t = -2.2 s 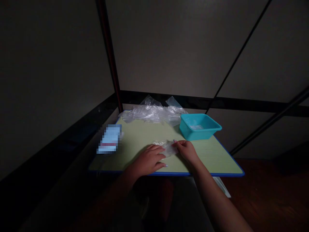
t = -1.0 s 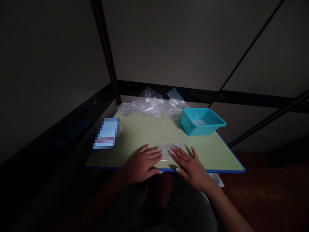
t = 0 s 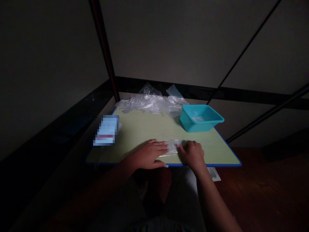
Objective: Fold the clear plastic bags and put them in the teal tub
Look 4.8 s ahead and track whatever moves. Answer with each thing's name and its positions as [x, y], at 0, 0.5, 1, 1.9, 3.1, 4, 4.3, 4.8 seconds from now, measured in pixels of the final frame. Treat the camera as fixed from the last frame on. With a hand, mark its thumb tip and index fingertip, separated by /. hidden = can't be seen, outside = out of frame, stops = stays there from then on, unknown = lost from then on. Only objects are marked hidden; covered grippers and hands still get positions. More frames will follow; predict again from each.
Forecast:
small folded clear plastic bag: [171, 148] [172, 146] [171, 145] [168, 147] [159, 147] [161, 150] [163, 149] [165, 154]
left hand: [166, 167]/[171, 151] [167, 168]/[171, 152] [166, 167]/[172, 152] [165, 163]/[170, 150] [159, 158]/[159, 152] [159, 161]/[163, 149] [159, 160]/[163, 152] [167, 159]/[172, 147]
right hand: [179, 145]/[185, 148] [179, 142]/[183, 137] [172, 146]/[174, 139] [177, 152]/[175, 135] [159, 158]/[158, 142] [156, 171]/[161, 141] [164, 179]/[162, 154] [164, 179]/[162, 158]

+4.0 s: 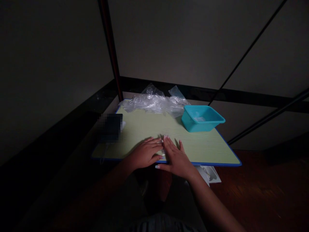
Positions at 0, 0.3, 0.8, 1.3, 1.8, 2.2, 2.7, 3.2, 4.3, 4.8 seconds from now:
small folded clear plastic bag: [163, 148] [165, 147] [167, 151] [167, 146] [156, 139] [160, 142] [164, 146] [167, 148] [213, 106] [194, 118]
left hand: [161, 158]/[166, 147] [161, 158]/[165, 150] [169, 157]/[174, 145] [166, 147]/[168, 135] [153, 137]/[156, 125] [155, 138]/[156, 126] [162, 148]/[163, 132] [161, 149]/[161, 132] [193, 127]/[195, 116] [183, 120]/[182, 115]
right hand: [158, 168]/[164, 139] [166, 175]/[164, 151] [165, 176]/[164, 156] [168, 171]/[167, 148] [156, 145]/[156, 133] [155, 147]/[153, 137] [165, 144]/[167, 134] [166, 148]/[166, 139] [214, 105]/[217, 106] [194, 116]/[195, 116]

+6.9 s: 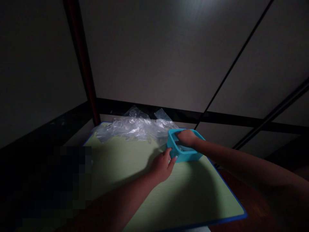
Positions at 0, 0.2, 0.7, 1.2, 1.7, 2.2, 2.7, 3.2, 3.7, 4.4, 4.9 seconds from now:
left hand: [175, 157]/[173, 150] [175, 158]/[173, 150] [175, 157]/[173, 151] [175, 158]/[173, 147] [175, 158]/[174, 144] [176, 159]/[174, 144] [176, 158]/[174, 144] [175, 158]/[174, 144] [175, 157]/[173, 144] [170, 152]/[169, 142] [134, 144]/[126, 135]
right hand: [175, 144]/[178, 140] [175, 143]/[175, 137] [180, 144]/[176, 143] [178, 149]/[173, 146] [178, 149]/[174, 147] [179, 142]/[176, 140] [179, 147]/[177, 148] [179, 149]/[174, 148] [179, 143]/[178, 142] [183, 140]/[180, 138] [148, 128]/[156, 123]

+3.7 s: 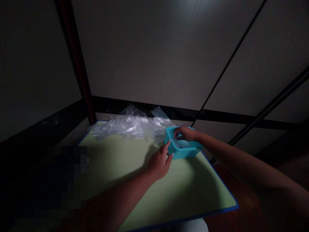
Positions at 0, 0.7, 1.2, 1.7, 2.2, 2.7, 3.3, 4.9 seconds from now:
pile of clear plastic bags: [132, 125] [132, 125] [131, 125] [136, 125] [135, 135] [134, 144] [126, 148] [126, 158]
left hand: [172, 155]/[170, 142] [167, 149]/[166, 140] [131, 143]/[123, 133] [128, 130]/[122, 123] [133, 146]/[131, 139] [123, 154]/[125, 140] [131, 160]/[132, 159] [147, 190]/[142, 168]
right hand: [176, 140]/[175, 139] [179, 137]/[177, 136] [146, 126]/[154, 121] [144, 129]/[148, 123] [140, 148]/[141, 141] [141, 158]/[144, 141] [166, 136]/[157, 131] unknown

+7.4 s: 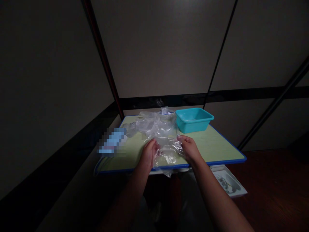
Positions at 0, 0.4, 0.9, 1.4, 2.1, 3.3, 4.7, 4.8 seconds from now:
clear plastic bag with handles: [168, 152] [168, 147] [168, 151] [170, 149] [165, 147] [172, 158] [166, 155] [165, 154]
right hand: [178, 136]/[176, 140] [188, 132]/[189, 128] [167, 144]/[166, 138] [178, 135]/[174, 138] [174, 138]/[173, 136] [171, 142]/[173, 143] [165, 168]/[155, 153] [167, 171]/[158, 156]

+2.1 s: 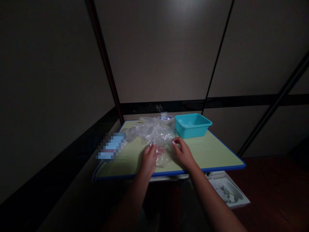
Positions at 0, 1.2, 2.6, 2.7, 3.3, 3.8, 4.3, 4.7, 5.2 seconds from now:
clear plastic bag with handles: [165, 152] [172, 163] [166, 160] [164, 160] stops
left hand: [156, 143]/[157, 145] [159, 162]/[160, 153] [167, 182]/[162, 159] [164, 178]/[158, 154] [154, 163]/[153, 150] [154, 162]/[152, 149] unknown
right hand: [174, 143]/[172, 142] [171, 147]/[172, 148] [164, 174]/[155, 159] [167, 178]/[157, 161] [174, 154]/[176, 146] [168, 160]/[167, 148] [184, 180]/[172, 173] [171, 162]/[171, 164] [176, 151]/[173, 140]

